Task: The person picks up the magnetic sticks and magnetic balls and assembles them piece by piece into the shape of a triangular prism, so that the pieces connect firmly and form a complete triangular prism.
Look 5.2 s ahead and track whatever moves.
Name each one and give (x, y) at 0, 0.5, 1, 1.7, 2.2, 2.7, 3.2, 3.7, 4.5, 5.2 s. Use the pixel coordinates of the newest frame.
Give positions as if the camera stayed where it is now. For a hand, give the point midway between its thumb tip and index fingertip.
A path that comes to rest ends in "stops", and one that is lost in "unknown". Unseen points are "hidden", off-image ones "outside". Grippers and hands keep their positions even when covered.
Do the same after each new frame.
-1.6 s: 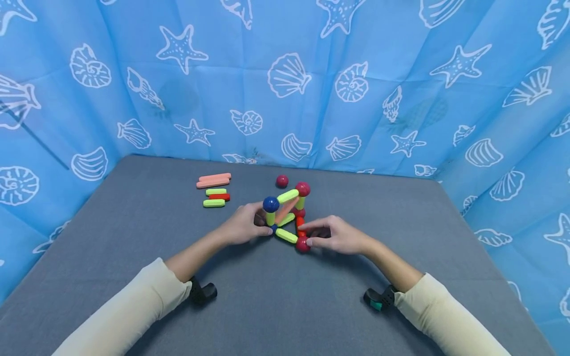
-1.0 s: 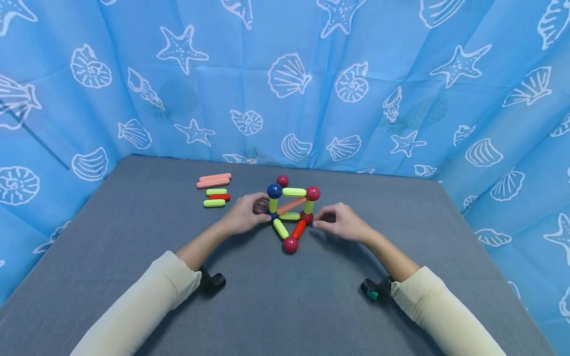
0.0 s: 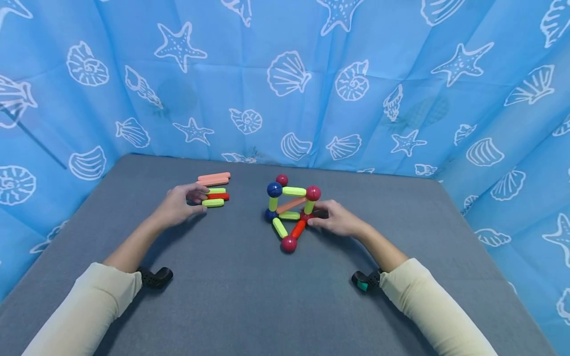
short lime green magnetic stick: (213, 203) (222, 204) (269, 220) (291, 232) (292, 237) stops
red magnetic ball: (282, 180) (282, 180) (282, 180) (282, 180) (282, 180) (282, 180) (282, 180) (277, 183) (282, 200) (296, 224)
left hand: (213, 201) (225, 199) (274, 213) (302, 232) (286, 234) (268, 182) (285, 181) (281, 181) (287, 200) (300, 225)

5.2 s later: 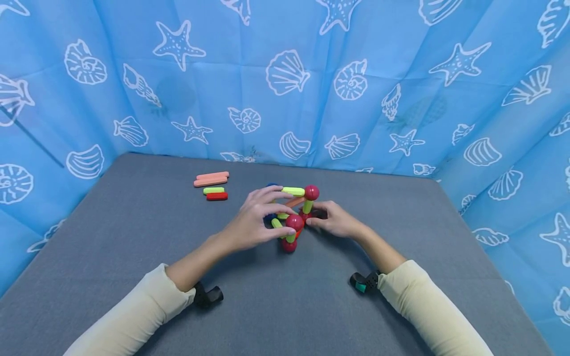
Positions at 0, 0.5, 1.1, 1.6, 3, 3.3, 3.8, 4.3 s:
long peach magnetic stick: (210, 181) (211, 181) (211, 182) (214, 180) (279, 220) stops
left hand: (299, 224) (246, 190) (205, 183) (211, 175) (279, 194) (282, 194) (284, 197) (235, 186)

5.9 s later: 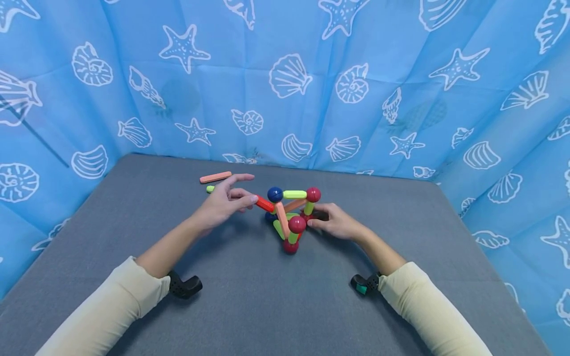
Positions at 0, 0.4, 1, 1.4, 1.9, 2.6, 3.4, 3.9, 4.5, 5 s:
short lime green magnetic stick: (293, 238) (293, 238) (293, 238) (293, 238) (280, 228) (274, 215) stops
red magnetic ball: (297, 224) (297, 224) (297, 224) (297, 224) (283, 216) (276, 202) stops
long peach magnetic stick: (283, 221) (283, 221) (283, 221) (283, 221) (284, 216) (286, 208) (288, 208) (292, 204) stops
short red magnetic stick: (265, 205) (282, 212) (287, 209) (285, 208) (280, 199) (290, 193) stops
left hand: (260, 187) (276, 193) (281, 190) (281, 219) (284, 216) (278, 211) (281, 212) (237, 180) (214, 173) (215, 167)
right hand: (310, 219) (310, 219) (310, 219) (310, 219) (310, 220) (322, 228) (307, 209) stops

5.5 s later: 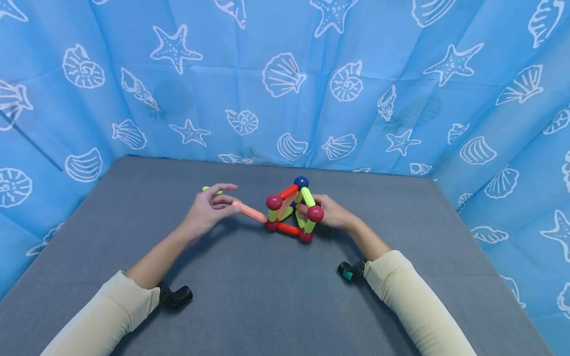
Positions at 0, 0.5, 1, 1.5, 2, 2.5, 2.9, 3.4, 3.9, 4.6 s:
long peach magnetic stick: (250, 212) (279, 229) (287, 224) (290, 219) stops
short lime green magnetic stick: (207, 189) (207, 189) (207, 189) (207, 189) (207, 189) (207, 189) (213, 191) (258, 179) (292, 209) (293, 209)
left hand: (244, 199) (273, 216) (281, 211) (283, 207) (253, 202) (216, 190) (215, 188) (258, 176) (296, 202) (297, 203)

